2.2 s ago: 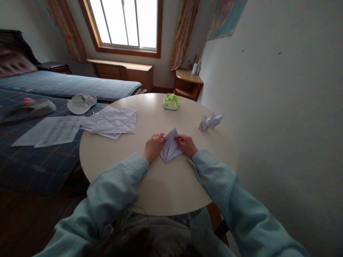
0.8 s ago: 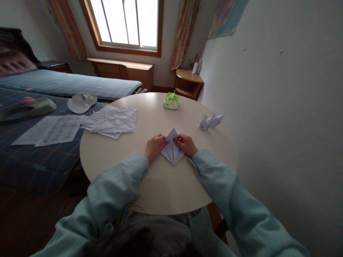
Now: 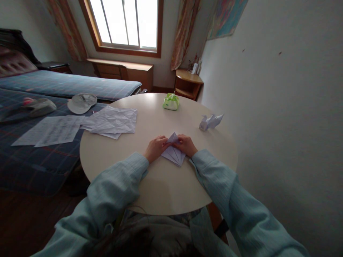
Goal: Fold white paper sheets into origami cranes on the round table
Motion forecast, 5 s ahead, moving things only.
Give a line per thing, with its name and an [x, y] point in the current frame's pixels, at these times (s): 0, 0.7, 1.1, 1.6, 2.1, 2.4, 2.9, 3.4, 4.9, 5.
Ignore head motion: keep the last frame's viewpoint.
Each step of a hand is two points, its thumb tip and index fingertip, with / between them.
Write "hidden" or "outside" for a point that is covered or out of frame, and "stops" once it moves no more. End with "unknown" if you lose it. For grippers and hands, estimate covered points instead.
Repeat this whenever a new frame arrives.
left hand: [171, 143]/[167, 146] [171, 143]/[174, 141] [173, 146]/[177, 144] [174, 145]/[179, 143] [166, 139]/[166, 138] [167, 139]/[168, 138] [169, 141]/[168, 137] [169, 142]/[168, 135] [164, 139]/[163, 142] [164, 139]/[164, 141]
right hand: [170, 143]/[174, 144] [170, 144]/[171, 144] [173, 144]/[172, 144] [173, 142]/[174, 143] [173, 139]/[175, 140] [173, 139]/[174, 141] [173, 139]/[175, 141] [173, 138]/[175, 140] [177, 137]/[176, 133] [177, 137]/[176, 133]

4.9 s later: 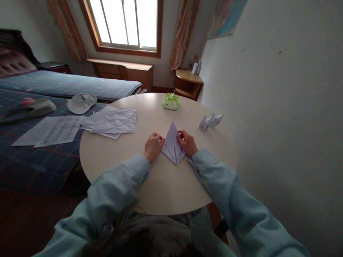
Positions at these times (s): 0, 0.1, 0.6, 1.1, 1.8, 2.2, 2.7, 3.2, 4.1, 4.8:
partly folded white origami paper: [173, 145] [173, 145] [173, 147] [174, 148] [171, 139] [171, 139] [173, 137] [171, 132] [170, 132] [177, 133]
left hand: [164, 139]/[163, 142] [164, 139]/[164, 141] [166, 141]/[166, 137] [170, 145]/[172, 144] [169, 143]/[169, 137] [171, 142]/[168, 136] [178, 154]/[172, 133] [168, 140]/[170, 132] [166, 138]/[168, 144] [169, 140]/[170, 141]
right hand: [177, 137]/[176, 133] [177, 137]/[176, 133] [176, 139]/[177, 131] [177, 139]/[176, 136] [179, 136]/[179, 132] [178, 136]/[180, 129] [180, 134]/[180, 129] [181, 132]/[180, 128] [179, 132]/[175, 129] [183, 131]/[182, 131]

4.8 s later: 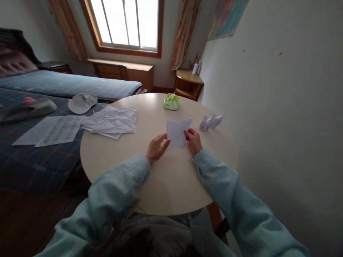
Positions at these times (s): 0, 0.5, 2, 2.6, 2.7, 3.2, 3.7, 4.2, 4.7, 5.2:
partly folded white origami paper: [177, 133] [174, 144] [173, 145] [172, 144] [170, 143] [167, 140] [168, 137] [169, 135] [168, 131] [166, 132]
left hand: [170, 140]/[171, 141] [169, 141]/[172, 137] [173, 162]/[175, 140] [171, 142]/[172, 143] [168, 139]/[168, 142] [161, 134]/[159, 133] [171, 144]/[174, 143] [172, 143]/[175, 140] [169, 139]/[171, 132] [167, 138]/[167, 131]
right hand: [184, 131]/[183, 130] [180, 137]/[180, 134] [177, 138]/[175, 137] [178, 133]/[174, 138] [175, 135]/[173, 138] [175, 140]/[176, 141] [177, 139]/[177, 140] [178, 139]/[178, 139] [175, 129]/[178, 131] [173, 133]/[177, 137]

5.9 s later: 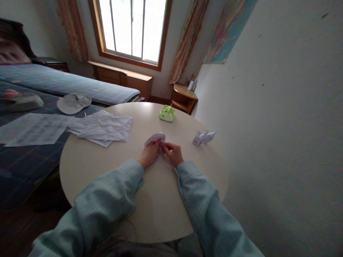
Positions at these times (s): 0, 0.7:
right hand: [163, 146]/[160, 147] [170, 147]/[168, 147]

